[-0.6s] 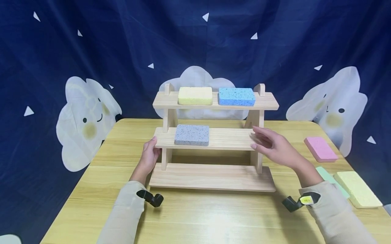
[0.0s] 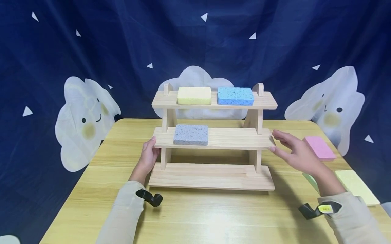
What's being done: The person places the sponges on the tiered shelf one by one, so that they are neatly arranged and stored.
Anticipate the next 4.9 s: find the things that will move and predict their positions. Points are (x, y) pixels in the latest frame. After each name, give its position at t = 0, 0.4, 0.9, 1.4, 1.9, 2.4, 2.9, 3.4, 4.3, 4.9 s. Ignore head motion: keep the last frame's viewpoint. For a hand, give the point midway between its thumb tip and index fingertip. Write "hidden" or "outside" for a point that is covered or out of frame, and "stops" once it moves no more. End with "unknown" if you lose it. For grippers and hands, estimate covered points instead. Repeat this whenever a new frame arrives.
green sponge: (316, 183) (316, 183) (316, 183) (316, 183) (323, 183) (322, 182) (320, 177) (311, 162) (294, 151) (264, 139)
right hand: (272, 141) (287, 149) (303, 160) (326, 170) (333, 178) (330, 181) (327, 176) (316, 162) (297, 153) (265, 139)

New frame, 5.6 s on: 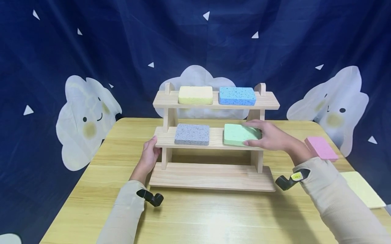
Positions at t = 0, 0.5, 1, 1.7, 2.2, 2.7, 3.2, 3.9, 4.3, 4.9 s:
right hand: (243, 134) (240, 134) (241, 133) (260, 131) (277, 137) (291, 143) (302, 144) (325, 144) (331, 147) (326, 154)

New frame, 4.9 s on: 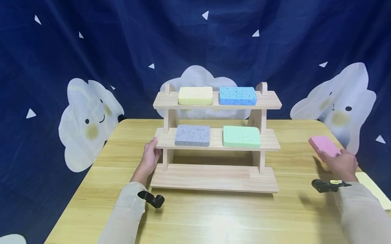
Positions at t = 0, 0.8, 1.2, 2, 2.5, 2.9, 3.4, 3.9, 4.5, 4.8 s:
pink sponge: (324, 147) (325, 147) (321, 148) (315, 156) (308, 163) (301, 164) (295, 169) (282, 171) (244, 172) (222, 175)
right hand: (331, 154) (330, 160) (327, 161) (323, 168) (320, 173) (313, 174) (308, 180) (296, 184) (257, 180) (233, 180)

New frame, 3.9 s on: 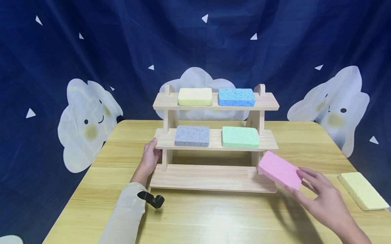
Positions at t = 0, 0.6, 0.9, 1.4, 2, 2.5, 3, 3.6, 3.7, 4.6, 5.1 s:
pink sponge: (280, 171) (243, 172) (221, 175) (199, 174) (193, 174) stops
right hand: (294, 183) (255, 180) (232, 179) (209, 178) (202, 177) (205, 177) (223, 177) (261, 180) (265, 179) (337, 175) (377, 186)

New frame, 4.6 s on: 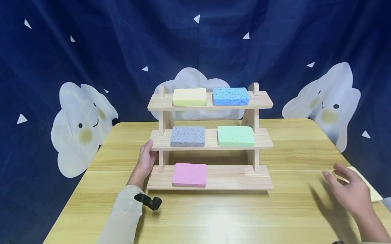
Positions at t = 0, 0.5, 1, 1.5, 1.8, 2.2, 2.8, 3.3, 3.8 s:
pale yellow sponge: (365, 184) (365, 184) (355, 184) (351, 183) (344, 179) (326, 172) (302, 170) (266, 177) (238, 176)
right hand: (331, 170) (370, 180) (370, 188) (363, 188) (354, 183) (336, 175) (308, 172) (269, 180) (242, 176)

